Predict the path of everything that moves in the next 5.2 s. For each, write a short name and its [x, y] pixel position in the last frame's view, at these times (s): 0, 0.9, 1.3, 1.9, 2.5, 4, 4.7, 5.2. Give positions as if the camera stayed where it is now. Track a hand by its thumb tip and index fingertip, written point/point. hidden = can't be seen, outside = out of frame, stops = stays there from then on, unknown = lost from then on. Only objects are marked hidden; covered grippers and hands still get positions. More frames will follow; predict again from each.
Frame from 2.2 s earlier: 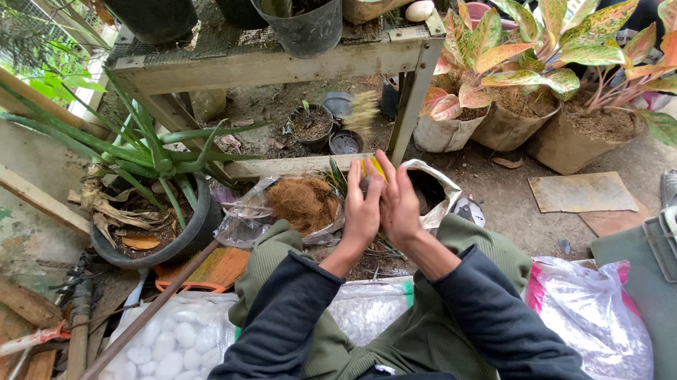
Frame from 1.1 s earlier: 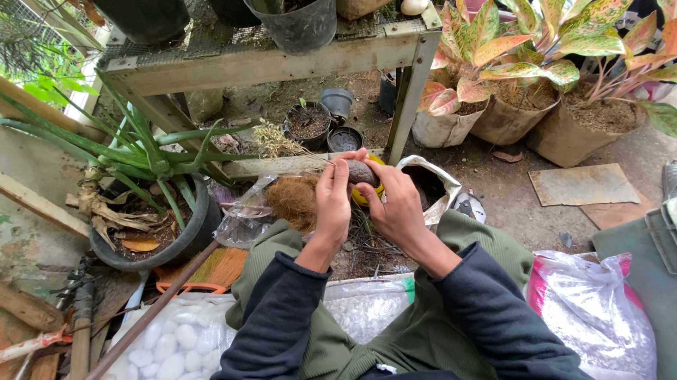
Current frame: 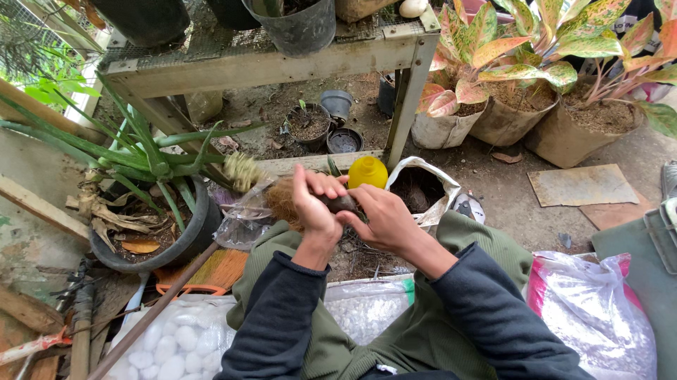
small plant with dark soil root ball: [337, 203] [341, 202] [348, 199] [345, 210] [346, 203] [340, 210] [351, 209] [351, 207]
left hand: [293, 166]/[316, 186] [318, 171]/[339, 191] [326, 177]/[346, 186] [315, 173]/[328, 195] [328, 175]/[340, 191] [304, 174]/[326, 196] [325, 173]/[340, 199] [333, 173]/[347, 198]
right hand: [339, 216]/[347, 193] [355, 200]/[359, 211] [350, 212]/[366, 201] [344, 227]/[370, 214] [348, 219]/[362, 208] [341, 229]/[359, 212] [351, 216]/[357, 211] [354, 214]/[362, 214]

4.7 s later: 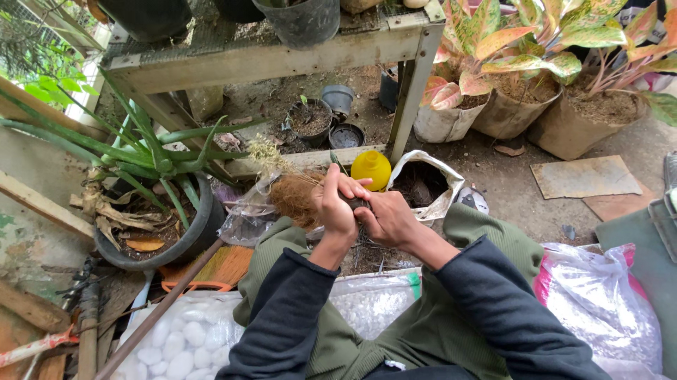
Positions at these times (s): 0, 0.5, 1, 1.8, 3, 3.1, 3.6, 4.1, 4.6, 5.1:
small plant with dark soil root ball: [355, 203] [355, 200] [351, 196] [349, 194] [352, 190] [355, 193] [357, 192] [360, 186] [362, 184] [371, 187]
left hand: [329, 167]/[344, 193] [336, 167]/[351, 192] [328, 167]/[350, 170] [312, 166]/[338, 188] [320, 163]/[345, 175] [331, 164]/[357, 180] [332, 170]/[368, 162] [334, 169]/[367, 152] [346, 159]/[368, 173] [364, 168]/[386, 172]
right hand: [355, 210]/[361, 205] [358, 208]/[366, 208] [367, 196]/[373, 207] [369, 179]/[365, 214] [355, 195]/[365, 195] [359, 195]/[363, 202] [376, 188]/[364, 218] [387, 178]/[373, 213] [360, 189]/[362, 173] [393, 180]/[368, 199]

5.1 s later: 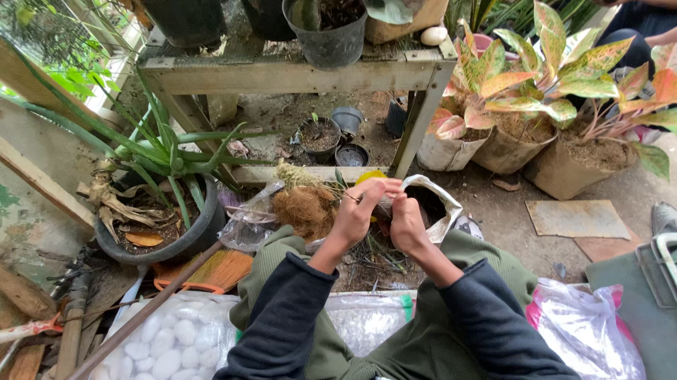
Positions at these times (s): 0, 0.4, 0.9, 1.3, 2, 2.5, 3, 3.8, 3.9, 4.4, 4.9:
left hand: [379, 184]/[398, 191] [386, 188]/[382, 198] [385, 195]/[379, 216] [391, 199]/[381, 219] [385, 194]/[386, 209] [394, 198]/[385, 213] [397, 204]/[382, 202] [397, 201]/[378, 215] [402, 206]/[379, 209] [385, 193]/[387, 195] [383, 198]/[375, 216]
right hand: [404, 198]/[376, 215] [396, 194]/[400, 209] [389, 214]/[395, 210] [392, 214]/[392, 217] [387, 208]/[389, 214] [401, 196]/[397, 218] [395, 190]/[387, 224] [403, 188]/[399, 216] [404, 186]/[392, 218] [392, 194]/[397, 213] [400, 191]/[394, 217]

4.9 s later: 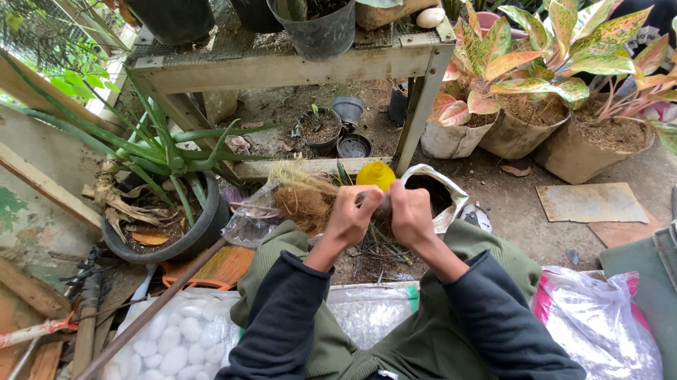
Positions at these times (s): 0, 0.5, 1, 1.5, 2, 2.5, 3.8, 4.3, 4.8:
small plant with dark soil root ball: [379, 201] [377, 202] [387, 195] [390, 195] [393, 196] [392, 198] [391, 206] [390, 210] [396, 192]
left hand: [379, 190]/[373, 209] [379, 187]/[373, 201] [354, 180]/[378, 165] [370, 198]/[382, 151] [381, 194]/[392, 164] [372, 191]/[399, 172] [380, 191]/[394, 196] [380, 198]/[396, 199] [385, 193]/[393, 174]
right hand: [396, 182]/[392, 209] [386, 191]/[395, 211] [409, 174]/[386, 202] [409, 172]/[384, 197] [402, 173]/[378, 193] [393, 172]/[393, 214] [391, 179]/[390, 212] [388, 181]/[393, 220] [409, 169]/[388, 198]

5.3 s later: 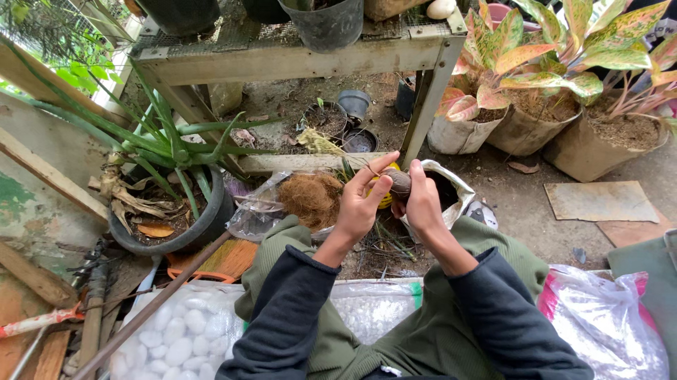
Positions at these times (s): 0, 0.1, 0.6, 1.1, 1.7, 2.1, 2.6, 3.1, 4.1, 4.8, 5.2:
small plant with dark soil root ball: [398, 182] [398, 184] [384, 185] [384, 190] [378, 189] [377, 197] [373, 199] [360, 193] [365, 191] [378, 181] [387, 178]
left hand: [388, 179]/[395, 157] [392, 181]/[397, 162] [392, 183]/[399, 165] [395, 185]/[398, 157] [377, 171]/[396, 163] [371, 173]/[398, 181] [368, 172]/[380, 188] [353, 167]/[363, 184] [356, 164]/[366, 180] [371, 171]/[382, 163] [368, 169]/[390, 161]
right hand: [419, 163]/[393, 192] [418, 163]/[396, 194] [404, 175]/[384, 185] [400, 175]/[386, 208] [380, 187]/[383, 194] [383, 184]/[385, 205] [362, 218]/[381, 191] [364, 212]/[382, 202] [364, 205]/[383, 199] [394, 179]/[387, 187] [384, 184]/[392, 173]

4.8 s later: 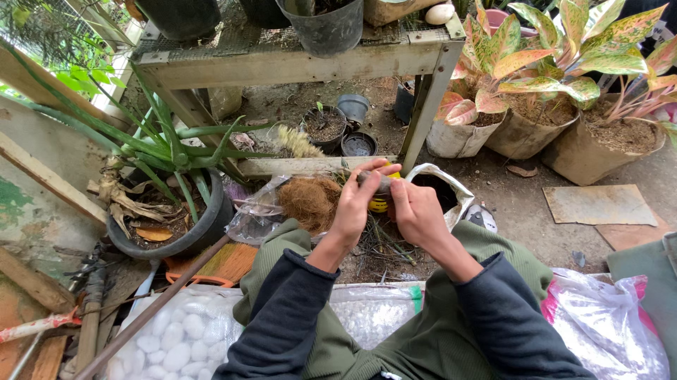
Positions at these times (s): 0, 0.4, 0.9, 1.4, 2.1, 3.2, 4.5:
left hand: [372, 174]/[383, 166] [369, 172]/[390, 164] [374, 171]/[391, 163] [374, 173]/[387, 164] [377, 175]/[396, 166] [379, 174]/[402, 178] [385, 180]/[388, 168]
right hand: [395, 182]/[387, 190] [384, 186]/[392, 176] [386, 184]/[386, 204] [381, 189]/[386, 198] [395, 182]/[389, 208] [395, 179]/[396, 198] [376, 203]/[396, 186]

